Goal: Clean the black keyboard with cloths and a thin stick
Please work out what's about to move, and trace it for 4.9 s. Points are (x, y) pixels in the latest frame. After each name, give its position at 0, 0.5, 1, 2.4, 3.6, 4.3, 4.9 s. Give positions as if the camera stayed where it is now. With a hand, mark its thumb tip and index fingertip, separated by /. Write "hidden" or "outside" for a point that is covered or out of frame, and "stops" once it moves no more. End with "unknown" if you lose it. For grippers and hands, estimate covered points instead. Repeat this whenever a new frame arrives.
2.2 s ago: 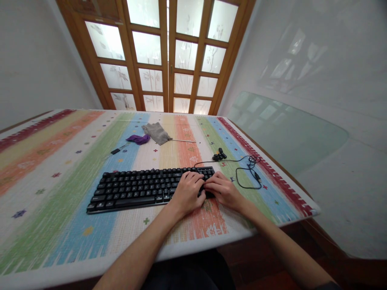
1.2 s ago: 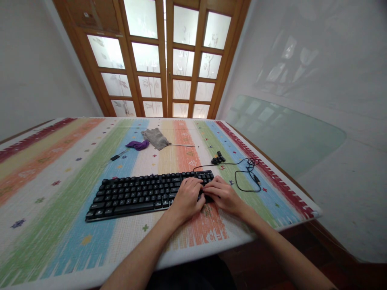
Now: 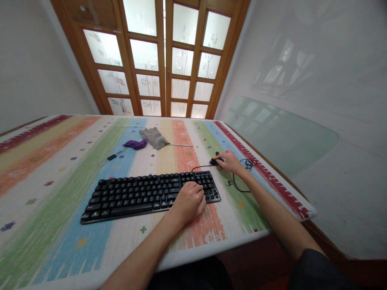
right hand: (217, 160)/(214, 161) (214, 160)/(211, 159) (214, 160)/(210, 159) (212, 172)/(211, 168) (208, 192)/(206, 196) (208, 193)/(207, 198) (206, 196)/(206, 200)

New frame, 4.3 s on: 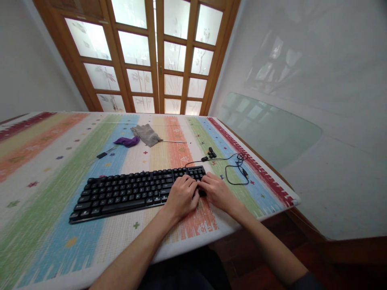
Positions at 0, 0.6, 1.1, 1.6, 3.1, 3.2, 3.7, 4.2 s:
left hand: (197, 190)/(198, 189) (197, 191)/(199, 190) (200, 195)/(204, 186) (200, 197)/(203, 185) (199, 194)/(203, 183) (199, 195)/(204, 184) (199, 194)/(204, 185) (197, 193)/(199, 181)
right hand: (201, 187)/(200, 192) (198, 190)/(199, 194) (210, 152)/(209, 153) (209, 153)/(208, 155) (207, 184)/(206, 189) (208, 184)/(204, 189) (208, 191)/(197, 182) (206, 162)/(201, 160)

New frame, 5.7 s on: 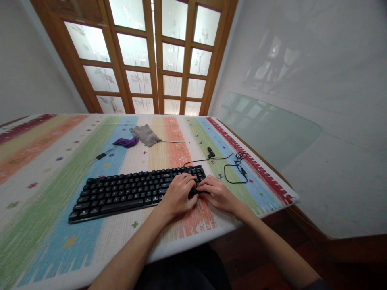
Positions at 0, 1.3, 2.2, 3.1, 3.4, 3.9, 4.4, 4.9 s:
black keycap: (209, 156) (209, 156) (209, 156) (204, 175) (204, 190) (202, 188) hidden hidden
right hand: (200, 192)/(195, 193) (201, 191)/(197, 195) (212, 164)/(209, 163) (205, 177)/(204, 175) (207, 192)/(206, 190) (208, 190)/(204, 192) (208, 191)/(200, 192) (210, 191)/(200, 192)

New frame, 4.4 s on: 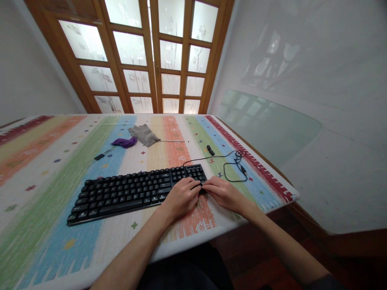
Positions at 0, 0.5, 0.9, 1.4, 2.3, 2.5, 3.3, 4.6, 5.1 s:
black keycap: (212, 152) (212, 152) (212, 152) (212, 152) (212, 151) (209, 158) (207, 183) stops
right hand: (208, 190)/(200, 191) (209, 190)/(200, 191) (209, 190)/(200, 190) (210, 195)/(199, 193) (211, 153)/(210, 154) (209, 160)/(208, 159) (206, 188)/(203, 182) stops

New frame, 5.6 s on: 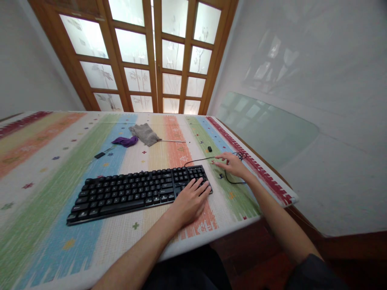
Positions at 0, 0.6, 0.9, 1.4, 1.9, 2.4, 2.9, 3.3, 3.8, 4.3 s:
black keycap: (210, 149) (209, 149) (208, 157) (209, 176) (207, 176) (206, 176) hidden hidden hidden hidden
left hand: (204, 202)/(210, 190) (205, 202)/(210, 189) (205, 202)/(210, 189) (206, 203)/(212, 196) (206, 203)/(211, 197) (206, 204)/(211, 197) (206, 203)/(210, 198) (209, 205)/(211, 205) (204, 202)/(202, 203) (140, 185)/(137, 169)
right hand: (215, 164)/(214, 160) (209, 153)/(207, 149) (207, 163)/(206, 157) (208, 181)/(206, 176) (207, 180)/(206, 178) (206, 180)/(204, 175) (208, 179)/(202, 178) (212, 188)/(200, 179) (208, 181)/(201, 171) (187, 185)/(184, 167)

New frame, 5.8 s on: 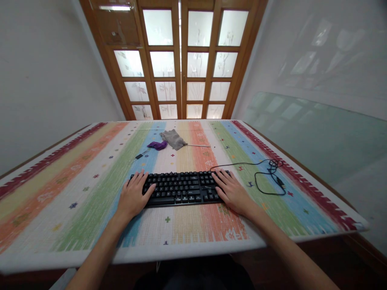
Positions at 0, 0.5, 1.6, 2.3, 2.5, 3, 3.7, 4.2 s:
black keyboard: (180, 188) (184, 187) (193, 182) stops
left hand: (152, 184)/(148, 174) (155, 185)/(151, 174) (172, 178)/(168, 166) (175, 181)/(168, 166) stops
right hand: (217, 188)/(211, 176) (219, 187)/(212, 175) (220, 177)/(218, 164) (219, 178)/(218, 164) stops

